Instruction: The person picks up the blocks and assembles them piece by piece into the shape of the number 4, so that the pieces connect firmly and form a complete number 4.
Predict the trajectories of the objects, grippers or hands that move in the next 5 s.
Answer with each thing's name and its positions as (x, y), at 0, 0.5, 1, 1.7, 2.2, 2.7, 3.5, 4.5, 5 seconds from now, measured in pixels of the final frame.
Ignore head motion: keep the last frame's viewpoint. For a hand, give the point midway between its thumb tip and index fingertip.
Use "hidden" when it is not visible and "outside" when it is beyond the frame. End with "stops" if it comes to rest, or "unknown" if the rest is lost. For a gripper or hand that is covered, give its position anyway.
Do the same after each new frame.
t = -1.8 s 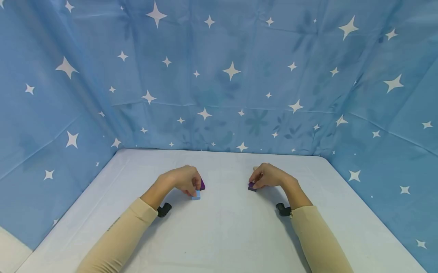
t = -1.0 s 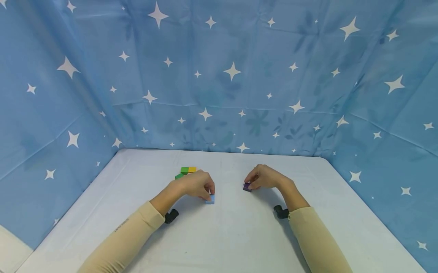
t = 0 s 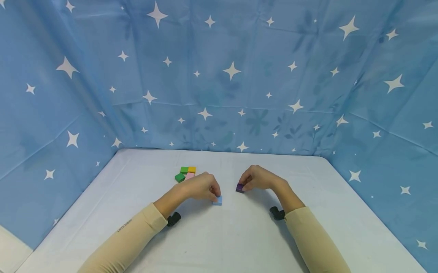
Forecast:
light blue square block: (218, 201) (221, 202) (222, 202) (224, 204) (226, 208) stops
dark purple square block: (240, 188) (238, 190) (233, 192) (231, 194) (230, 198) (230, 199) stops
left hand: (222, 201) (225, 203) (225, 203) (227, 205) (230, 208) stops
right hand: (245, 189) (242, 190) (237, 191) (234, 194) (232, 199) stops

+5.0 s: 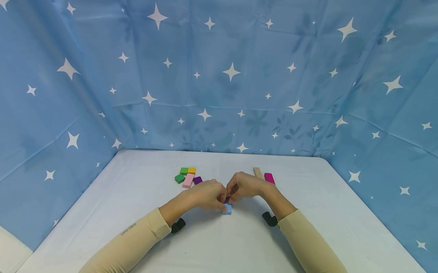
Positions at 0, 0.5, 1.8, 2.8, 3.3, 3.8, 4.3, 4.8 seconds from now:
yellow square block: (192, 171) (192, 171) (192, 171) (192, 171) (194, 171) (197, 171) (204, 172) (211, 177)
left hand: (227, 210) (226, 210) (218, 182) (201, 167) (199, 173) (201, 175) (208, 175) (215, 179)

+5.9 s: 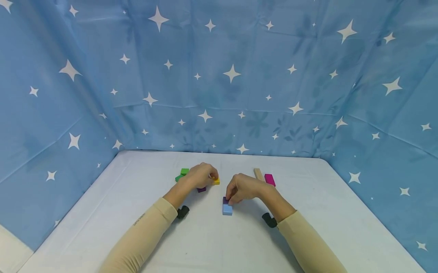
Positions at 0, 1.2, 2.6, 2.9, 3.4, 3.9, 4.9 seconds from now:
yellow square block: (216, 182) (221, 186) (224, 191) stops
left hand: (219, 182) (222, 187) (225, 192) (226, 192) (227, 193) stops

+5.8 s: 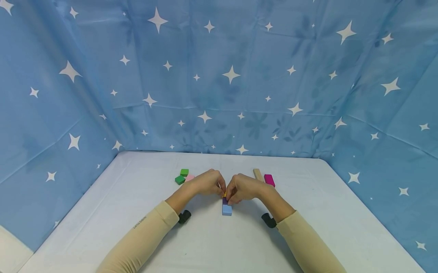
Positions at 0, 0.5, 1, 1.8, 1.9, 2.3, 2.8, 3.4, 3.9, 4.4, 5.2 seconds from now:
left hand: (227, 196) (227, 197) (228, 197) (229, 197) (229, 197) (229, 196) (228, 196) (230, 195) (234, 208) stops
right hand: (230, 204) (230, 204) (231, 204) (231, 204) (231, 204) (232, 204) (233, 203) (235, 202) (240, 194) (253, 171) (259, 177)

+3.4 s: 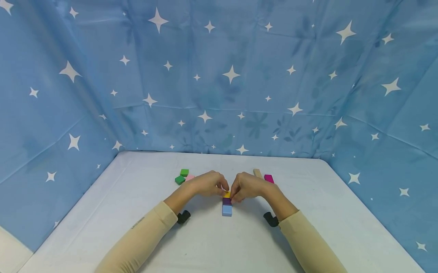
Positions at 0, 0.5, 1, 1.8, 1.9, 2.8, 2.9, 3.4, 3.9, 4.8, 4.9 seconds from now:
long natural wood block: (258, 174) (258, 174) (258, 174) (257, 177) (256, 177) (250, 179) (249, 180) (245, 182) (241, 184) (236, 186) (235, 187)
left hand: (229, 195) (233, 209) stops
right hand: (235, 202) (239, 194) (252, 171) (259, 177) (259, 179) (256, 178) (255, 178) (254, 183) (251, 185) (245, 187) (244, 187)

